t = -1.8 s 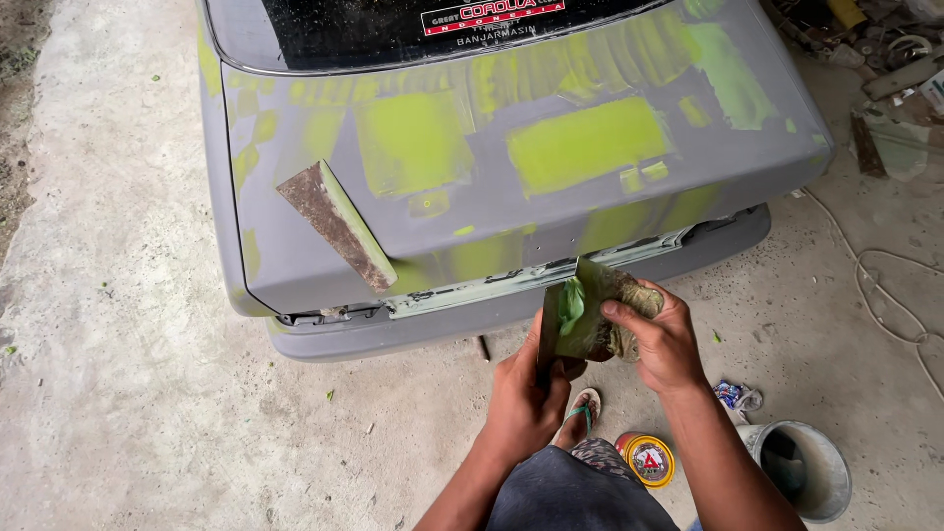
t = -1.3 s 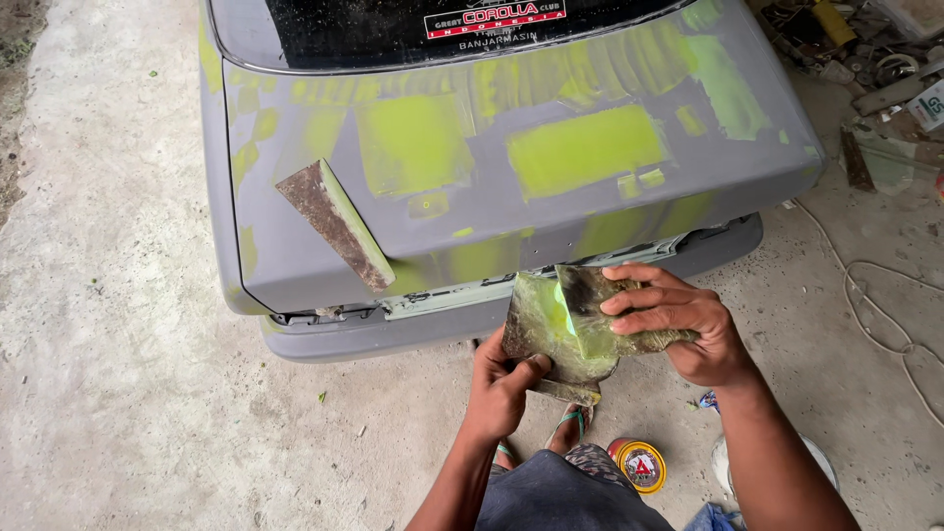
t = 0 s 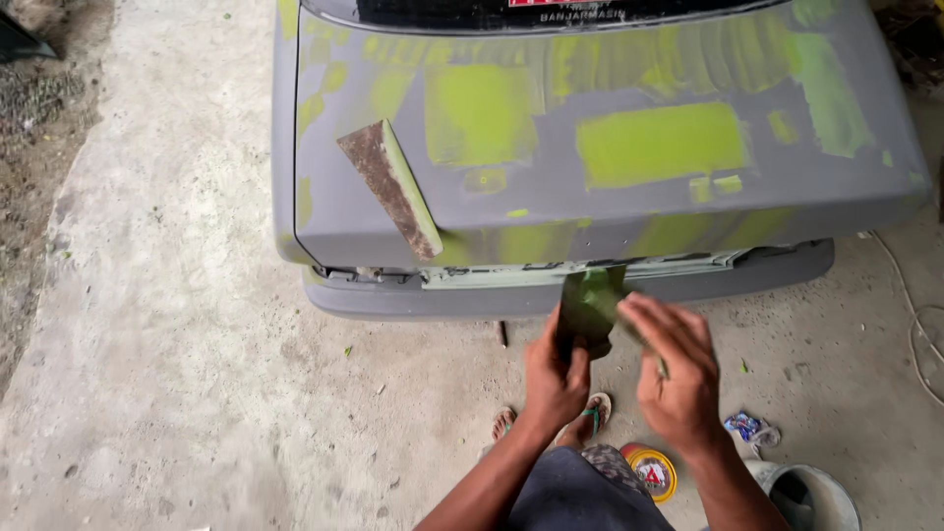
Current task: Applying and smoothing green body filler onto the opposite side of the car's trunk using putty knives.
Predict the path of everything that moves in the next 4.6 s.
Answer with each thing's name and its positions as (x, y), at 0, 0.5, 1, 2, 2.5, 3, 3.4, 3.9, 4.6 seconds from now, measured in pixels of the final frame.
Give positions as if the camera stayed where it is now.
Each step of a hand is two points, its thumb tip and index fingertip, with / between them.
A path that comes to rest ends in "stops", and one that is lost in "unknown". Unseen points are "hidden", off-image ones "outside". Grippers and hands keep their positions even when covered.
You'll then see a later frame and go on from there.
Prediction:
square metal putty knife with filler blob: (587, 310) (582, 323) (566, 320) (568, 314) (594, 336) (607, 359) (571, 311) (582, 314) (562, 321)
metal putty knife with crusted grip: (631, 313) (619, 312) (591, 314) (671, 318) (676, 321) (667, 314) (637, 308) (628, 311) (637, 318)
left hand: (578, 343)/(571, 296) (578, 352)/(569, 307) (567, 351)/(564, 311) (558, 343)/(559, 312) (581, 366)/(583, 315) (581, 382)/(578, 368) (578, 340)/(582, 315) (578, 348)/(571, 299) (568, 353)/(572, 313)
right hand: (655, 341)/(631, 305) (638, 350)/(609, 307) (614, 354)/(581, 314) (685, 322)/(681, 295) (667, 334)/(656, 298) (704, 340)/(669, 327) (649, 334)/(622, 306) (650, 352)/(621, 311) (668, 354)/(633, 334)

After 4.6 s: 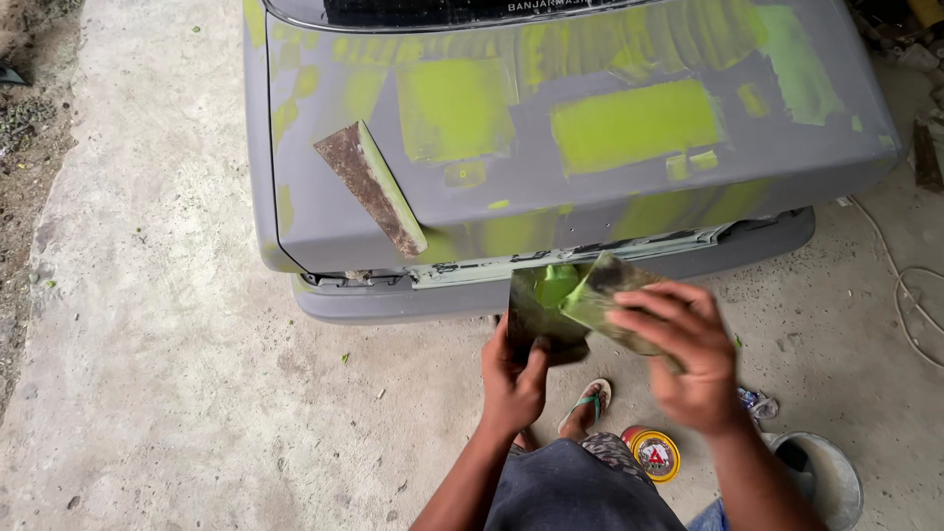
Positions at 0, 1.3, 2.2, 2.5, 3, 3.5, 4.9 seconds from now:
square metal putty knife with filler blob: (544, 311) (583, 320) (560, 283) (558, 290) (552, 296) (598, 334) (592, 328)
metal putty knife with crusted grip: (617, 302) (668, 295) (608, 292) (607, 303) (594, 309) (652, 278) (654, 276)
left hand: (553, 342)/(554, 303) (571, 351)/(579, 316) (561, 314)/(563, 281) (555, 325)/(553, 280) (546, 327)/(547, 285) (573, 358)/(568, 346) (568, 349)/(564, 338)
right hand: (649, 335)/(613, 317) (659, 311)/(651, 277) (617, 335)/(591, 292) (631, 332)/(599, 300) (622, 341)/(592, 307) (680, 291)/(651, 288) (696, 308)/(652, 286)

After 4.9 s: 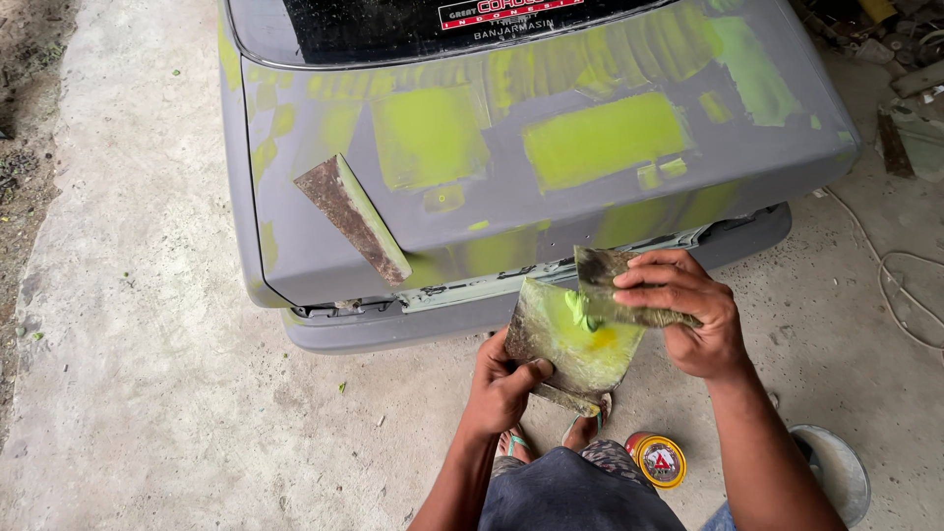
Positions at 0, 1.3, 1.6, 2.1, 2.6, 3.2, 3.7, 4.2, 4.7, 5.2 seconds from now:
square metal putty knife with filler blob: (569, 342) (523, 307) (556, 329) (529, 310) (558, 313) (558, 333) (558, 329) (568, 321) (538, 311) (562, 328)
metal putty knife with crusted grip: (622, 288) (575, 310) (620, 293) (674, 256) (613, 296) (620, 290) (624, 284) (663, 288) (621, 296) (649, 288)
left hand: (548, 365)/(543, 354) (520, 337)/(524, 304) (548, 358)/(545, 339) (519, 338)/(514, 323) (561, 356)/(552, 295) (546, 359)/(543, 351) (542, 355)/(533, 339) (552, 345)/(561, 330) (539, 338)/(540, 312) (552, 353)/(555, 317)
right hand: (666, 315)/(621, 298) (611, 335)/(572, 316) (650, 309)/(626, 318) (690, 273)/(683, 259) (604, 295)/(600, 281) (668, 327)/(622, 308) (652, 286)/(631, 291) (668, 271)/(692, 282) (631, 296)/(629, 281) (644, 302)/(635, 272)

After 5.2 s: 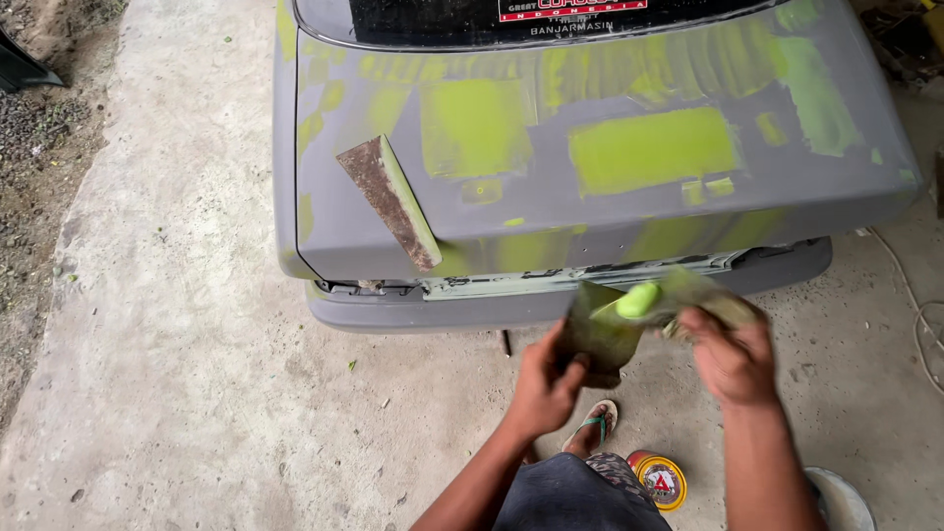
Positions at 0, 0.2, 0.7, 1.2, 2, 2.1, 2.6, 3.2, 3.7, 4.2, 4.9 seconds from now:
square metal putty knife with filler blob: (599, 333) (584, 326) (555, 299) (555, 248) (443, 153) (448, 147) (438, 158) (436, 149) (431, 152) (440, 154) (447, 160)
metal putty knife with crusted grip: (696, 304) (656, 312) (698, 279) (613, 248) (647, 108) (612, 116) (552, 126) (556, 167) (546, 128) (555, 157) (565, 134)
left hand: (586, 357)/(593, 321) (578, 353)/(578, 336) (546, 324)/(545, 308) (554, 273)/(559, 237) (443, 171)/(431, 158) (446, 161)/(438, 150) (432, 174)/(427, 165) (431, 164)/(424, 156) (428, 166)/(421, 158) (433, 170)/(428, 160) (439, 176)/(434, 167)
right hand: (689, 317)/(683, 285) (714, 354)/(659, 329) (736, 314)/(715, 265) (611, 290)/(594, 238) (675, 115)/(653, 87) (605, 140)/(610, 101) (545, 152)/(535, 125) (556, 192)/(539, 166) (542, 146)/(530, 135) (554, 174)/(542, 161) (562, 163)/(546, 135)

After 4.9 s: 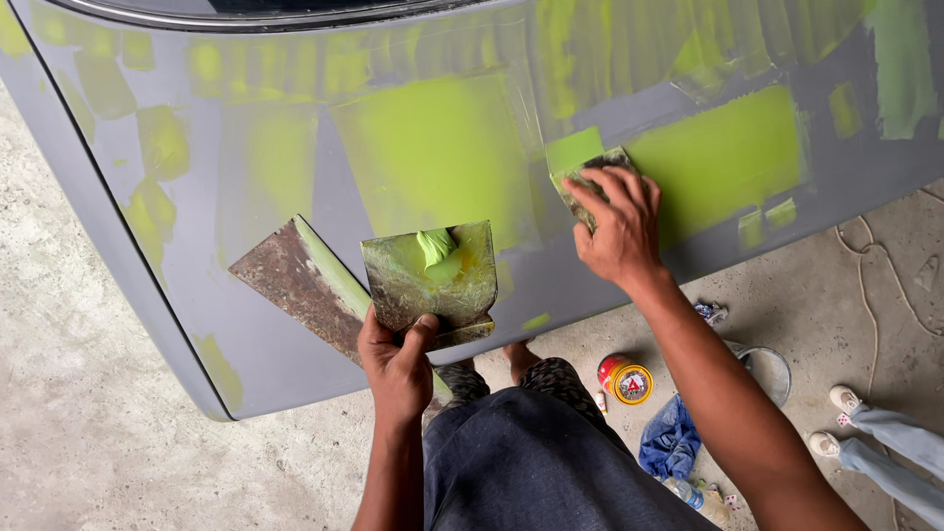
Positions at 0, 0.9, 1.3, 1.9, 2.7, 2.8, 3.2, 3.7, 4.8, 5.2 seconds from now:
square metal putty knife with filler blob: (431, 283) (437, 288) (463, 283) (583, 317) (521, 312) (520, 309) (530, 314) (529, 305) (576, 343) (555, 359)
metal putty knife with crusted grip: (593, 181) (590, 144) (600, 232) (672, 309) (606, 150) (609, 177) (647, 249) (613, 305) (625, 299) (661, 357)
left hand: (428, 318)/(415, 303) (434, 324)/(423, 308) (453, 314)/(447, 300) (557, 350)/(563, 330) (495, 346)/(495, 326) (498, 343)/(496, 321) (502, 340)/(508, 320) (501, 339)/(501, 312) (562, 399)/(559, 324) (538, 388)/(539, 370)
right hand: (590, 225)/(564, 186) (587, 184)/(563, 153) (599, 270)/(576, 240) (712, 352)/(681, 325) (607, 184)/(585, 155) (614, 214)/(591, 187) (636, 290)/(621, 247) (591, 350)/(609, 335) (620, 312)/(621, 293) (702, 384)/(684, 382)

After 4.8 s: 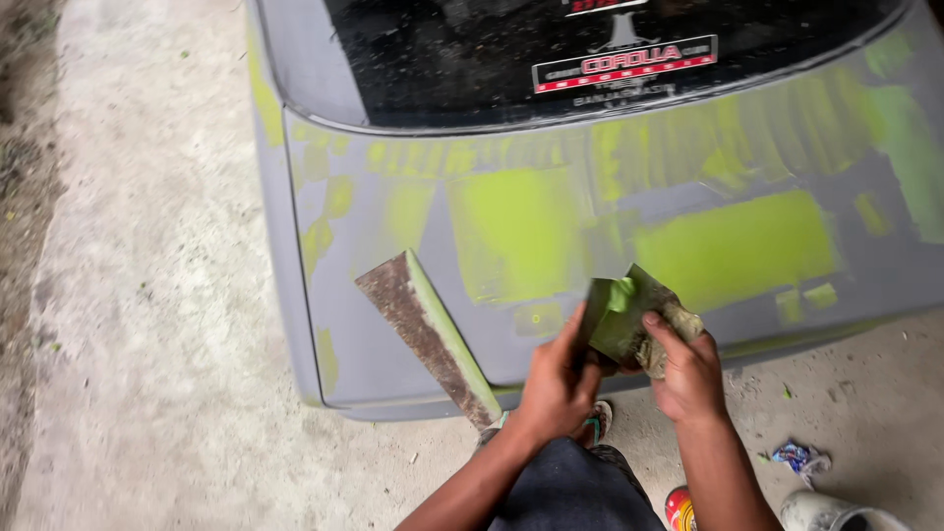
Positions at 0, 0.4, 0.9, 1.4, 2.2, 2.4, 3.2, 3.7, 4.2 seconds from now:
square metal putty knife with filler blob: (600, 317) (586, 338) (594, 357) (482, 389) (355, 394) (430, 378) (673, 306) (679, 314) (679, 337)
metal putty knife with crusted grip: (649, 313) (664, 328) (639, 304) (483, 334) (321, 358) (406, 332) (657, 259) (661, 265) (659, 288)
long tapered rusty spreader: (426, 332) (426, 332) (426, 332) (426, 332) (508, 292) (618, 295) outside outside outside
left hand: (590, 367)/(588, 298) (572, 362)/(573, 347) (566, 379)/(566, 367) (471, 423)/(467, 405) (360, 427)/(332, 391) (434, 407)/(407, 365) (686, 338)/(648, 296) (698, 347)/(655, 301) (695, 366)/(654, 326)
right hand: (645, 322)/(646, 309) (700, 356)/(678, 339) (657, 325)/(647, 311) (538, 396)/(533, 379) (584, 417)/(575, 413) (689, 393)/(686, 399) outside (907, 277)/outside (908, 310)/(933, 278)

